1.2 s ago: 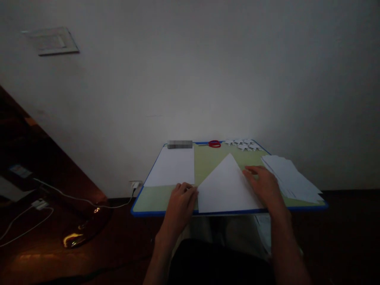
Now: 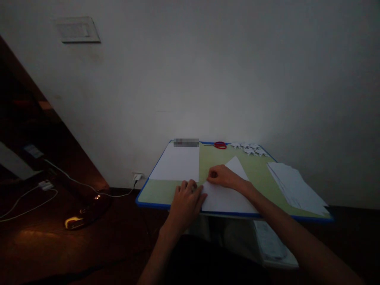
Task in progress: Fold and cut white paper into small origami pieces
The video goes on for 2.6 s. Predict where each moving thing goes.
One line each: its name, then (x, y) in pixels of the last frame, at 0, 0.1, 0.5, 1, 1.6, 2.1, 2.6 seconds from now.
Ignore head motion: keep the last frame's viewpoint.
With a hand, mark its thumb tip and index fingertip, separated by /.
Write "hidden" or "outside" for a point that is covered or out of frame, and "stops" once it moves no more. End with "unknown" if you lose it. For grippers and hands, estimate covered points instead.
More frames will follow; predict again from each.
right hand: (206, 180)/(207, 177) (208, 178)/(209, 175) (219, 168)/(220, 165) (224, 163)/(224, 159) (221, 174)/(219, 172) (232, 162)/(233, 159) (235, 160)/(236, 156)

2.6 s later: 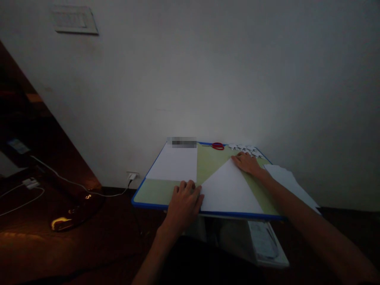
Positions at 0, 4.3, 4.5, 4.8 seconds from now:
left hand: (201, 195)/(201, 189) (214, 172)/(216, 176) (212, 175)/(214, 178) (208, 181)/(209, 183)

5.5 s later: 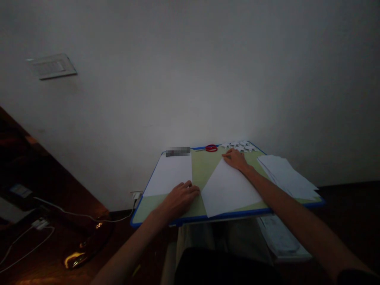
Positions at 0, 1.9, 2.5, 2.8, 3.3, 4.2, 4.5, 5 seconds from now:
folded white paper sheet: (229, 190) (223, 183) (223, 180) (216, 169) (211, 152) (224, 222) (227, 224) (235, 210)
left hand: (192, 197)/(199, 197) (215, 171)/(213, 167) (213, 167)/(212, 165) (208, 158)/(207, 158) (205, 150)/(200, 147) (203, 206)/(203, 196) (205, 210)/(207, 199) (204, 187)/(201, 182)
right hand: (224, 158)/(225, 153) (233, 142)/(234, 141) (238, 139)/(239, 138) (224, 147)/(223, 146) (220, 149)/(222, 147) (257, 221)/(257, 221) (243, 220)/(246, 214) (249, 208)/(254, 191)

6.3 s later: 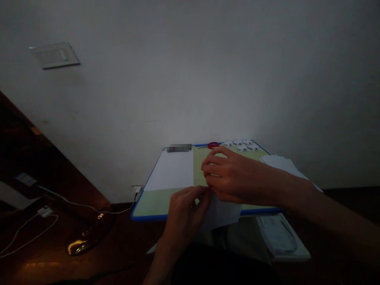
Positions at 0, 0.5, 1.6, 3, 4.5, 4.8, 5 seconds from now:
folded white paper sheet: (221, 214) (217, 196) (197, 196) (230, 195) (209, 198) (211, 203) (224, 196)
left hand: (211, 193)/(215, 199) (199, 179)/(199, 183) (190, 191)/(189, 180) (226, 222)/(209, 191) (185, 194)/(194, 182) (204, 192)/(198, 183) (173, 174)/(184, 170)
right hand: (210, 187)/(212, 187) (227, 160)/(227, 144) (209, 207)/(198, 188) (224, 202)/(228, 156) (219, 191)/(214, 173) (228, 171)/(223, 156) (237, 167)/(236, 148)

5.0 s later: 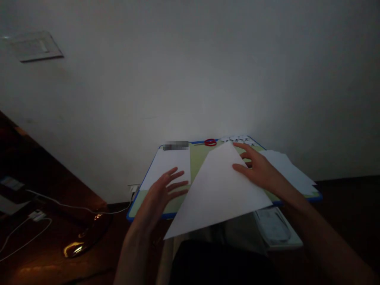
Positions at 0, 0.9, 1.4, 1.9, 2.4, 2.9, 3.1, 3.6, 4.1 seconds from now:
folded white paper sheet: (221, 192) (218, 177) (218, 177) (220, 176) (216, 176) stops
left hand: (169, 173)/(180, 168) (218, 200)/(226, 198) (224, 204)/(228, 203) (223, 207)/(228, 204) stops
right hand: (234, 163)/(232, 144) (241, 178)/(237, 171) (238, 185)/(236, 172) (237, 192)/(234, 194) (231, 196)/(228, 194) (232, 198)/(229, 197) (233, 199)/(226, 194) (228, 198)/(222, 189) (229, 193)/(221, 187)

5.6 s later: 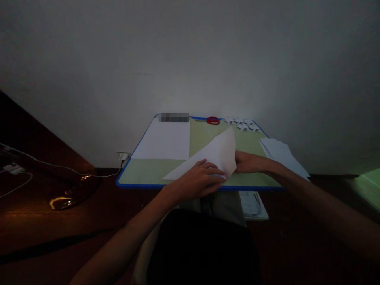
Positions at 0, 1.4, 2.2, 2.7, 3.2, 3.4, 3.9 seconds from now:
left hand: (221, 188)/(226, 185) (219, 182)/(223, 177) (220, 182)/(225, 179) (221, 184)/(226, 180) (219, 185)/(224, 176) (219, 183)/(224, 176) (218, 182)/(219, 178)
right hand: (230, 173)/(221, 172) (226, 167)/(224, 171) (229, 176)/(229, 182) (230, 173)/(225, 175) (226, 166)/(224, 169) (226, 167)/(224, 170) (223, 162)/(221, 164)

